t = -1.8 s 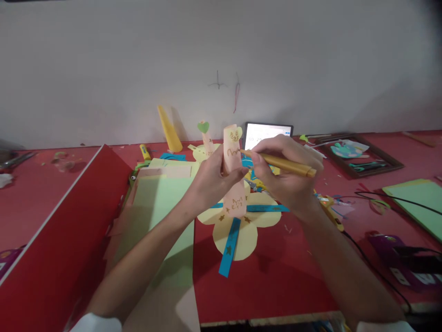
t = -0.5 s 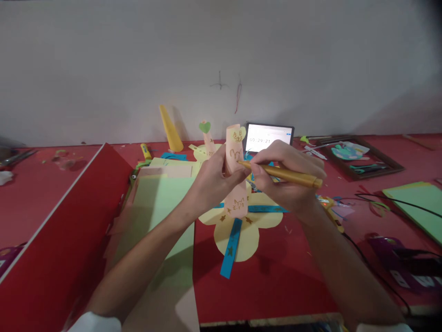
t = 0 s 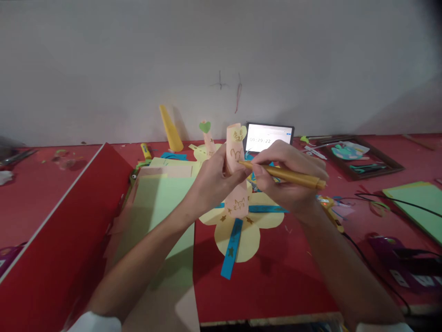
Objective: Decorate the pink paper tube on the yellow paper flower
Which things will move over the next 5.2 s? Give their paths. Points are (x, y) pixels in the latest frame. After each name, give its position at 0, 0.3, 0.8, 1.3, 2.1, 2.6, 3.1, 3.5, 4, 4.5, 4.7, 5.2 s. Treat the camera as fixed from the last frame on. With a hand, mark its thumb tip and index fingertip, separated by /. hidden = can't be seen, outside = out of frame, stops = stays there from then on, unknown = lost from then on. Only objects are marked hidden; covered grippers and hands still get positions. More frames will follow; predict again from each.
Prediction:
pink paper tube on yellow flower with blue strips: (237, 189) (237, 189) (237, 189) (237, 189) (237, 190) (237, 190) (237, 189) (238, 190) (238, 195) (247, 204) (247, 203) (240, 205)
gold marker pen: (284, 173) (286, 172) (282, 172) (277, 175) (275, 180) (285, 175) (285, 178) (283, 174) (299, 177) (290, 208) (294, 208) (280, 212)
right hand: (253, 166)/(253, 169) (257, 162)/(255, 169) (253, 166)/(252, 168) (250, 168)/(247, 174) (248, 173)/(246, 174) (258, 163)/(257, 168) (256, 166)/(256, 171) (258, 162)/(257, 170) (273, 165)/(270, 172) (276, 199)/(272, 194) (278, 201)/(279, 195) (266, 209)/(267, 199)

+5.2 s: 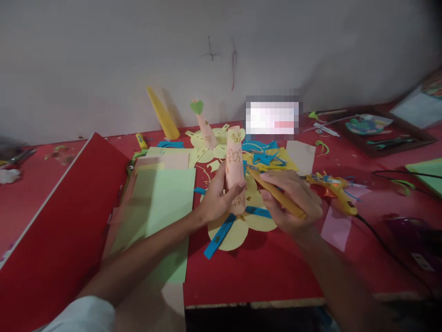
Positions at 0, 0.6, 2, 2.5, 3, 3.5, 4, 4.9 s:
gold marker pen: (277, 194) (271, 193) (264, 195) (267, 192) (264, 195) (271, 192) (268, 193) (268, 195)
left hand: (247, 180)/(240, 160) (246, 182)/(242, 166) stops
right hand: (262, 191)/(261, 180) (261, 192)/(259, 182) (256, 194)/(249, 188) (258, 191)/(253, 184) (256, 192)/(250, 185) (260, 191)/(256, 182) (259, 192)/(253, 183) (258, 194)/(253, 187)

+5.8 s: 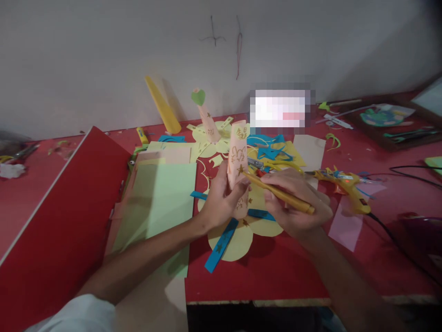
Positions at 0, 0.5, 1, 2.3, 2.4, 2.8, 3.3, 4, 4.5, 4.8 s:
gold marker pen: (278, 192) (280, 192) (278, 191) (282, 185) (274, 189) (265, 187) (265, 187) (265, 185) (267, 183) (268, 182)
left hand: (251, 177)/(244, 165) (251, 177)/(245, 164) (250, 178)/(244, 164) (245, 186)/(244, 167) (244, 187)/(245, 164) (245, 190)/(250, 160) stops
right hand: (265, 190)/(262, 183) (266, 190)/(264, 181) (264, 191)/(261, 182) (268, 184)/(268, 181) (263, 186)/(260, 183) (257, 186)/(253, 182) (256, 186)/(252, 183) (257, 184)/(253, 180) stops

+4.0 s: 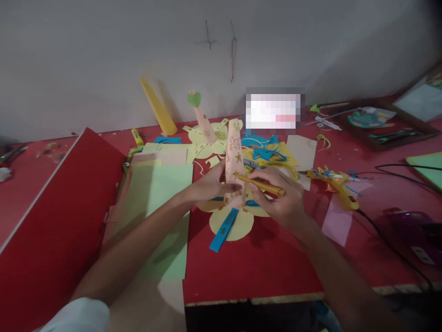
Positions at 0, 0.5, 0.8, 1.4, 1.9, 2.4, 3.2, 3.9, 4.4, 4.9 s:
pink paper tube on yellow flower with blue strips: (235, 182) (235, 181) (235, 182) (235, 182) (236, 182) (235, 181) (231, 173) (226, 173) (222, 171) (216, 173)
gold marker pen: (260, 184) (262, 182) (264, 182) (266, 183) (266, 183) (262, 184) (298, 173) (310, 168) (316, 166) (291, 167)
left hand: (244, 190)/(246, 163) (244, 189)/(247, 162) (243, 189)/(246, 163) (243, 189)/(245, 163) (244, 188)/(246, 163) (245, 189)/(246, 164) (242, 171)/(237, 157) (247, 174)/(237, 156) (233, 162)/(230, 148) (224, 149)/(219, 150)
right hand: (252, 184)/(249, 180) (255, 181)/(251, 180) (255, 181)/(251, 180) (256, 181)/(253, 180) (256, 181)/(253, 181) (254, 183)/(251, 180) (286, 169)/(286, 166) (298, 163)/(298, 161) (306, 159)/(304, 158) (280, 164)/(281, 162)

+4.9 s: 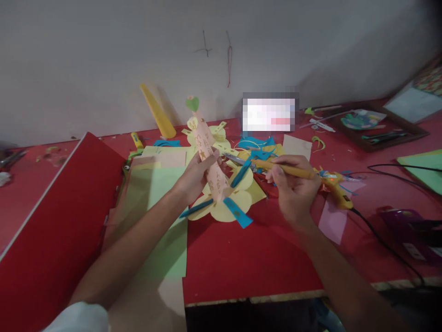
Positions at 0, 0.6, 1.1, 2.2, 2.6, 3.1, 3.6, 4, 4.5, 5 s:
gold marker pen: (285, 169) (295, 163) (327, 160) (235, 198) (235, 198) (239, 192) (284, 165) (283, 169) (239, 197) (229, 197)
left hand: (221, 152)/(217, 154) (239, 175)/(230, 165) (235, 184)/(224, 164) (235, 177)/(224, 172) (235, 178)/(223, 173) (234, 180)/(223, 174) (227, 184)/(223, 154) (225, 182)/(220, 158) (220, 183)/(215, 166) (218, 183)/(210, 169)
right hand: (274, 166)/(275, 164) (286, 164)/(285, 153) (317, 150)/(315, 157) (226, 201)/(226, 201) (226, 203)/(224, 202) (235, 197)/(231, 196) (277, 160)/(280, 166) (276, 162)/(276, 168) (229, 199)/(230, 201) (221, 201)/(221, 201)

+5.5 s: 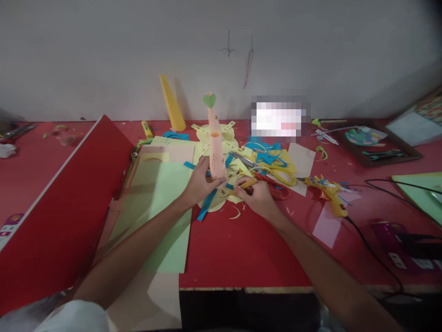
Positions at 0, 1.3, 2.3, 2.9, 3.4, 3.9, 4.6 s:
pink paper tube on yellow flower with blue strips: (218, 168) (213, 163) (194, 148) (216, 162) (221, 163) stops
gold marker pen: (243, 186) (245, 182) (240, 182) (255, 182) (274, 181) (238, 188) (249, 183)
bunch of pale yellow paper scraps: (239, 175) (239, 175) (243, 180) (292, 163) (286, 169) stops
left hand: (225, 178)/(219, 164) (221, 168)/(212, 155) (203, 152)/(192, 141) (224, 171)/(217, 156) (226, 175)/(224, 159) stops
right hand: (236, 188)/(236, 190) (241, 182)/(236, 179) (246, 196)/(238, 200) (294, 174)/(285, 165) (263, 178)/(254, 180) (229, 190)/(229, 192) (242, 181)/(243, 184)

